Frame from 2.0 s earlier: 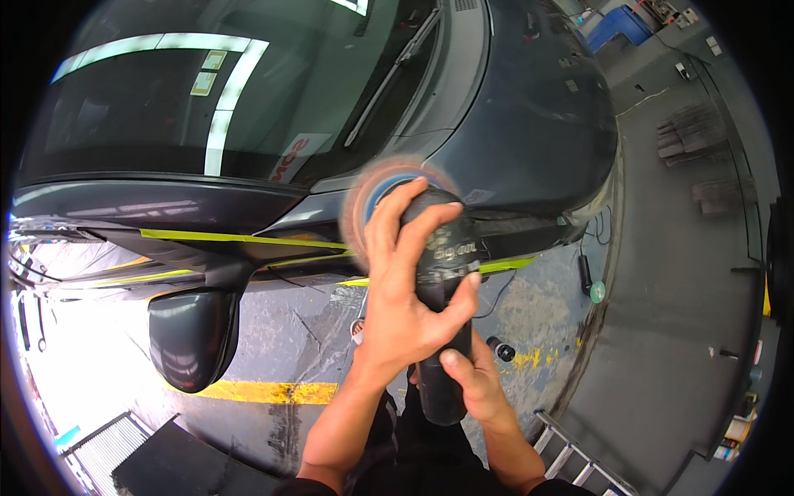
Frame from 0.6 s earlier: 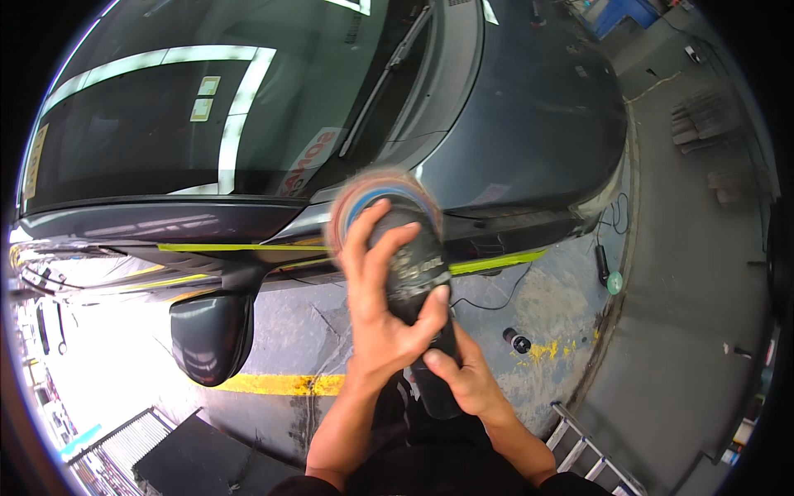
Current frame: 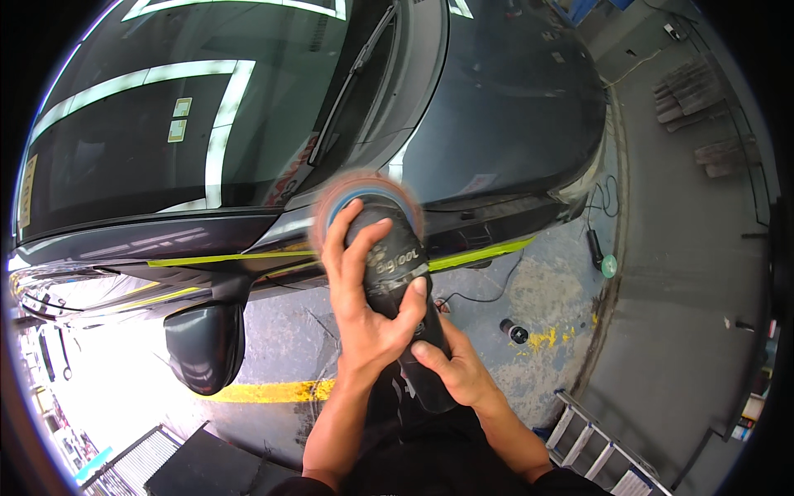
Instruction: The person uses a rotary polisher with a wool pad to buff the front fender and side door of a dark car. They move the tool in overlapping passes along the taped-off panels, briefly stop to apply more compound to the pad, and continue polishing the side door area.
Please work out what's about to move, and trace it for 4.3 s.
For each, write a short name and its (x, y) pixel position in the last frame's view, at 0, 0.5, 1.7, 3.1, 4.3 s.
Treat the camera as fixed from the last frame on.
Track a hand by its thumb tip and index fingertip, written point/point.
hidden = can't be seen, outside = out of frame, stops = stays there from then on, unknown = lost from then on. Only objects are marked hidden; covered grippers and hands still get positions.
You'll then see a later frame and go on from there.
black rotary polisher with wool pad: (392, 264) (373, 270) (342, 284) (447, 232) (386, 245)
left hand: (417, 282)/(382, 225) (397, 287)/(364, 233) (361, 304)/(322, 252) (474, 255)/(453, 189) (411, 267)/(380, 205)
right hand: (411, 348)/(403, 323) (395, 351)/(389, 326) (367, 368)/(369, 338) (468, 319)/(454, 308) (408, 332)/(403, 312)

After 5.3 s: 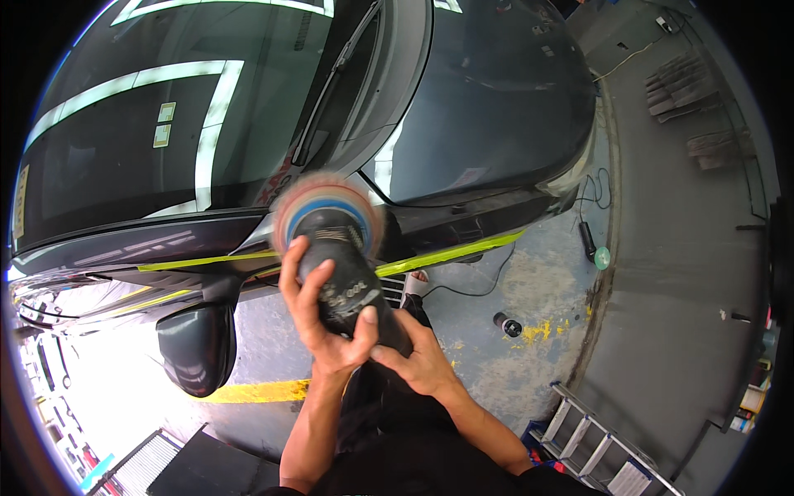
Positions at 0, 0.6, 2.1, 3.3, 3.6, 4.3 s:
black rotary polisher with wool pad: (345, 283) (398, 244) (415, 226) (407, 239) (468, 213) (419, 230)
left hand: (368, 307)/(327, 261) (422, 257)/(385, 201) (439, 241)/(403, 180) (432, 251)/(399, 194) (498, 226)/(480, 167) (450, 245)/(420, 184)
right hand: (368, 351)/(378, 325) (423, 313)/(413, 309) (442, 297)/(432, 304) (434, 312)/(428, 294) (492, 278)/(468, 294) (449, 299)/(434, 305)

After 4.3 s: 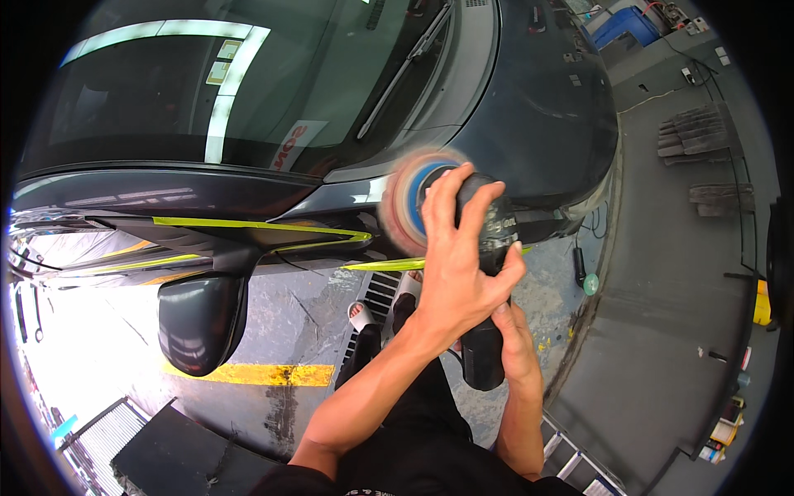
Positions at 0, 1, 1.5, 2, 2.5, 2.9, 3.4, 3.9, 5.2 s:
black rotary polisher with wool pad: (480, 231) (391, 262) (418, 248) (413, 254) (407, 260) (442, 250) (357, 255) (425, 251) (477, 267)
left hand: (508, 249)/(499, 189) (423, 277)/(376, 213) (453, 269)/(420, 203) (440, 280)/(418, 217) (431, 280)/(408, 222) (468, 288)/(464, 238) (391, 312)/(366, 289) (439, 285)/(436, 274) (496, 278)/(500, 272)
right hand: (498, 298)/(471, 303) (414, 338)/(423, 330) (440, 333)/(442, 318) (431, 338)/(428, 322) (422, 334)/(420, 326) (452, 324)/(440, 290) (365, 322)/(373, 273) (420, 305)/(422, 264) (482, 281)/(459, 267)

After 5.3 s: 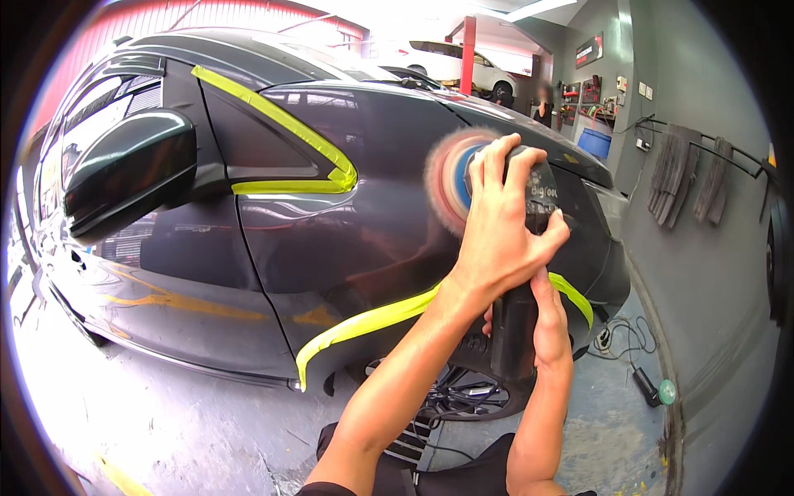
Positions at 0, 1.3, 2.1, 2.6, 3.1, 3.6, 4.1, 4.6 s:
black rotary polisher with wool pad: (516, 211) (314, 278) (303, 277) (335, 291) (302, 292) (308, 289) (345, 294) (335, 321)
left hand: (551, 214)/(537, 153) (331, 286)/(292, 227) (317, 281)/(283, 217) (360, 322)/(320, 262) (322, 323)/(273, 268) (326, 315)/(273, 264) (378, 331)/(325, 281) (360, 362)/(305, 327)
right hand: (540, 261)/(501, 283) (332, 355)/(341, 334) (324, 342)/(329, 324) (361, 365)/(371, 319) (329, 365)/(346, 342) (341, 357)/(357, 342) (375, 373)/(397, 347) (363, 388)/(388, 353)

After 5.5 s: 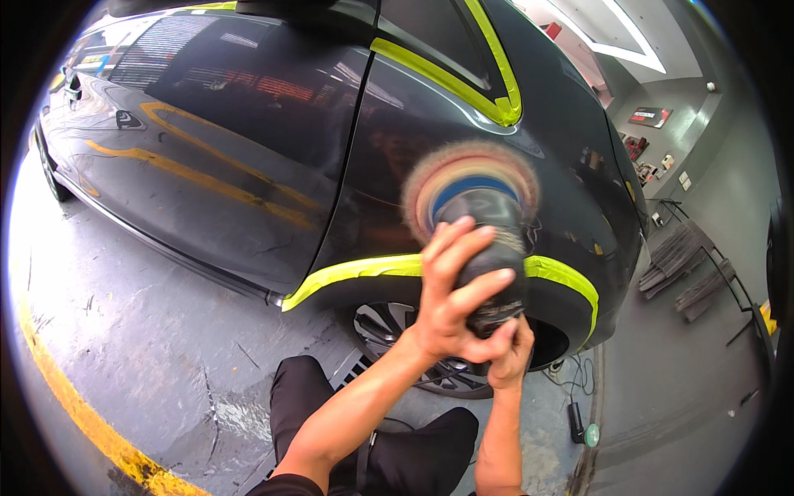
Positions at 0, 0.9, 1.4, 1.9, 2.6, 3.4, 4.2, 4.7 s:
black rotary polisher with wool pad: (486, 254) (379, 259) (320, 245) (367, 254) (360, 278) (299, 296) (410, 244) (477, 253)
left hand: (513, 324)/(506, 273) (405, 321)/(348, 279) (332, 305)/(263, 258) (399, 313)/(336, 265) (385, 333)/(325, 303) (302, 334)/(252, 309) (427, 289)/(366, 214) (505, 307)/(482, 233)
right hand: (492, 341)/(493, 306) (389, 343)/(420, 294) (349, 328)/(383, 277) (390, 338)/(425, 287) (386, 353)/(416, 304) (338, 354)/(366, 309) (411, 338)/(431, 299) (455, 344)/(468, 306)

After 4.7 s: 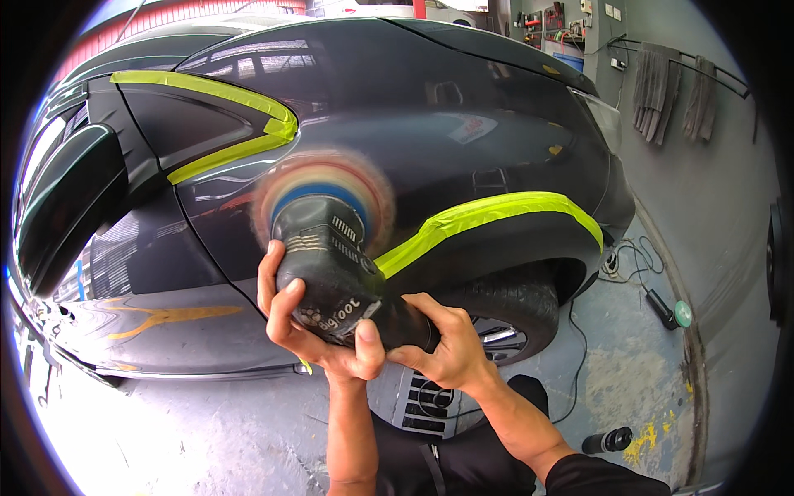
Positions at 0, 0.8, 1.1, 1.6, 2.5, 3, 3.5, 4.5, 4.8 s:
black rotary polisher with wool pad: (333, 275) (351, 275) (341, 283) (359, 274) (385, 254) (534, 184) (466, 208) (583, 189) (603, 194)
left hand: (369, 318)/(282, 278) (395, 322)/(307, 284) (385, 331)/(296, 299) (406, 322)/(323, 283) (436, 303)/(359, 253) (583, 230)/(579, 160) (510, 255)/(485, 180) (614, 163)/(589, 105) (640, 170)/(615, 117)
right hand: (379, 360)/(398, 308) (391, 361)/(407, 304) (385, 366)/(404, 303) (394, 359)/(411, 303) (412, 347)/(428, 291) (564, 280)/(534, 247) (499, 310)/(478, 280) (614, 237)/(575, 232) (636, 234)/(595, 247)

